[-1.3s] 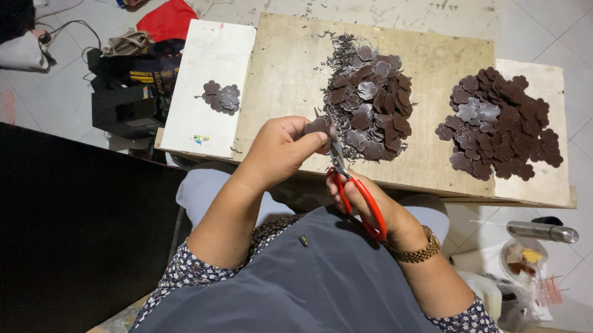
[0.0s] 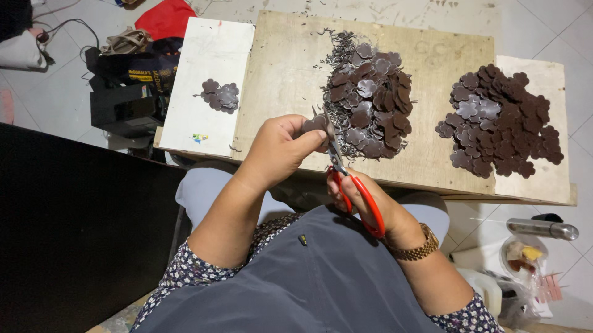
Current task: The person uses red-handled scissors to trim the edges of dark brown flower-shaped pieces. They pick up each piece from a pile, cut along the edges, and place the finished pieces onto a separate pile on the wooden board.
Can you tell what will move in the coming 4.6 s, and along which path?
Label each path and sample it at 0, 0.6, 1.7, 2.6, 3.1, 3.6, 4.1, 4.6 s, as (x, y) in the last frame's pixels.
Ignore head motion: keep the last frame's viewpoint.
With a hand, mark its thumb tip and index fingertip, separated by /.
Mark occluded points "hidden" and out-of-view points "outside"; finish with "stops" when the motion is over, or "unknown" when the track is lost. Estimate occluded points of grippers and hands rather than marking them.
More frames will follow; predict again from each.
dark brown flower-shaped piece: (316, 127) (317, 127) (336, 134) (335, 135) (331, 138) (327, 136) (323, 132) (317, 127)
left hand: (321, 134)/(328, 136) (323, 135)/(330, 138) (335, 138)/(336, 139) (337, 139)/(334, 141) (331, 135)/(330, 139) (327, 131)/(327, 137) (322, 128)/(323, 134) (320, 124)/(319, 131)
right hand: (342, 178)/(334, 192) (348, 180)/(329, 187) (354, 177)/(333, 185) (352, 172)/(337, 185) (351, 171)/(339, 187) (349, 171)/(340, 187) (346, 169)/(340, 190) (342, 168)/(339, 191)

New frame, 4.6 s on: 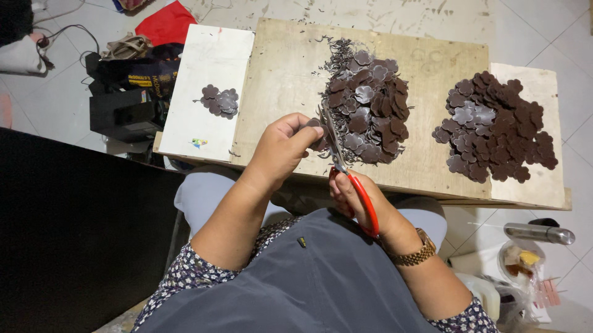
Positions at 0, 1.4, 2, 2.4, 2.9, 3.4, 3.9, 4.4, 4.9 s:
dark brown flower-shaped piece: (316, 132) (312, 126) (317, 128) (323, 126) (326, 122) (326, 122) (323, 123) (318, 130) (319, 130)
left hand: (318, 129)/(318, 136) (319, 131)/(320, 129) (322, 133)/(318, 121) (327, 131)/(320, 122) (329, 127)/(322, 125) (329, 128)/(322, 125) (324, 129)/(318, 125) (323, 137)/(315, 124) (323, 135)/(313, 123)
right hand: (341, 173)/(338, 195) (339, 172)/(331, 184) (331, 185)/(327, 189) (331, 184)/(328, 186) (340, 179)/(326, 184) (342, 170)/(331, 189) (342, 172)/(333, 193) (344, 181)/(329, 191) (343, 184)/(326, 186)

